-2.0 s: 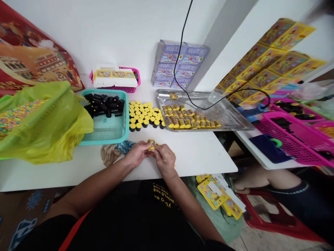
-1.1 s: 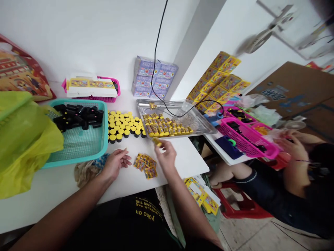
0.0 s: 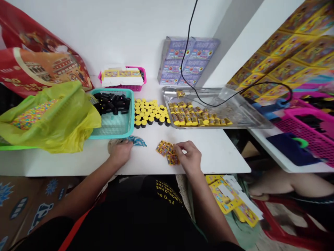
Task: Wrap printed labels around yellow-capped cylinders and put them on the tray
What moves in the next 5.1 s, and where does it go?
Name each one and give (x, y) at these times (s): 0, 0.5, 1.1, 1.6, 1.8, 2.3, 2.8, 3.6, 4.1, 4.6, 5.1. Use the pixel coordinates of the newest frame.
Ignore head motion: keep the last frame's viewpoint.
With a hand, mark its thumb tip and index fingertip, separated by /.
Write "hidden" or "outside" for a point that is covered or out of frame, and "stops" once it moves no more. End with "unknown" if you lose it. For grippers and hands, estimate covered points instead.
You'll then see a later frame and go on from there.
black cylinder with yellow cap: hidden hidden hidden hidden hidden (166, 137) (165, 138) (163, 151) (168, 147) (167, 145) (164, 143)
yellow printed label: (162, 147) (163, 145) (163, 144) (158, 141) (158, 140) (160, 142) (160, 143) stops
left hand: (136, 149)/(137, 147) (159, 145)/(155, 146) (161, 143)/(157, 146) (156, 138)/(156, 139) (156, 138)/(156, 140) (161, 142)/(157, 141) (163, 145)/(159, 143) (163, 145)/(160, 148) (165, 151)/(156, 149) (164, 151)/(162, 149) (165, 148)/(162, 146)
right hand: (176, 144)/(175, 147) (176, 147)/(175, 150) (171, 144)/(170, 141) (162, 122)/(162, 119) (161, 122)/(161, 117) (167, 133)/(168, 133) (166, 135)/(167, 135) (161, 149)/(167, 147) (169, 143)/(172, 142) (165, 140)/(170, 142) (160, 143)/(166, 142)

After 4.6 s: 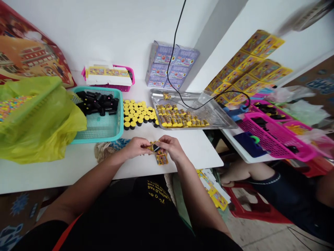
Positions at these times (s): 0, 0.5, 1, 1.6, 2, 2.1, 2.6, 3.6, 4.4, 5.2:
black cylinder with yellow cap: (156, 147) (153, 145) (153, 144) (152, 145) (148, 143) stops
yellow printed label: (151, 147) (151, 146) (148, 150) (148, 145) (146, 141) stops
left hand: (154, 153)/(151, 151) (154, 150)/(152, 148) (153, 145)/(151, 146) (149, 137)/(151, 143) (148, 138)/(148, 139) (148, 138)/(148, 138) (146, 135)/(149, 137) (146, 135)/(145, 139) (149, 138)/(148, 141) (149, 138)/(147, 140)
right hand: (154, 142)/(159, 144) (150, 145)/(156, 144) (154, 144)/(153, 140) (150, 146)/(152, 142) (149, 147)/(150, 138) (148, 146)/(149, 138) (148, 146)/(148, 138) (148, 146)/(146, 141) (150, 147)/(146, 143) (150, 147)/(148, 143)

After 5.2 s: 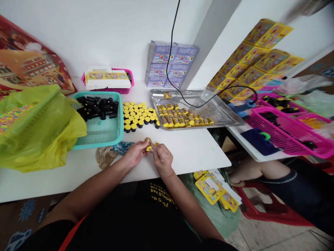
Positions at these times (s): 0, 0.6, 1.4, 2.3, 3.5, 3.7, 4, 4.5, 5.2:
right hand: (152, 149)/(150, 145) (152, 150)/(150, 145) (152, 150)/(150, 148) (147, 153)/(150, 144) (151, 150)/(149, 145) stops

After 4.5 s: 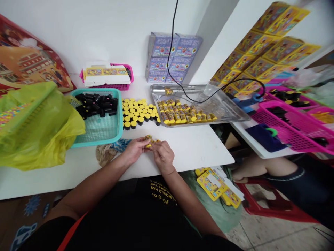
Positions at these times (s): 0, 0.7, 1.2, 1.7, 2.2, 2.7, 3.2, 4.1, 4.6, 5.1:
right hand: (153, 147)/(151, 147) (152, 148)/(151, 146) (150, 148)/(152, 142) (150, 147)/(151, 140) (150, 147)/(147, 143) (153, 147)/(150, 145) (151, 148)/(151, 143) (153, 148)/(150, 148) (150, 147)/(150, 140) (151, 147)/(151, 143)

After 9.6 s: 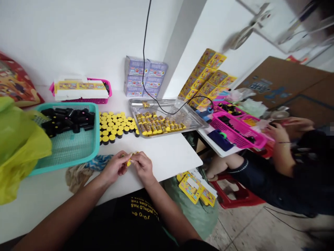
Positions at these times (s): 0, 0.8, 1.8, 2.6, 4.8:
black cylinder with yellow cap: (129, 162) (152, 120) hidden hidden hidden
yellow printed label: (129, 160) (152, 119) hidden hidden hidden
left hand: (131, 153)/(127, 159) (132, 152)/(129, 156) (100, 169)/(104, 163) (135, 151)/(131, 154) (134, 151)/(131, 152)
right hand: (132, 160)/(129, 161) (150, 121)/(152, 120) (148, 148)/(148, 152) (149, 152)/(149, 150) unknown

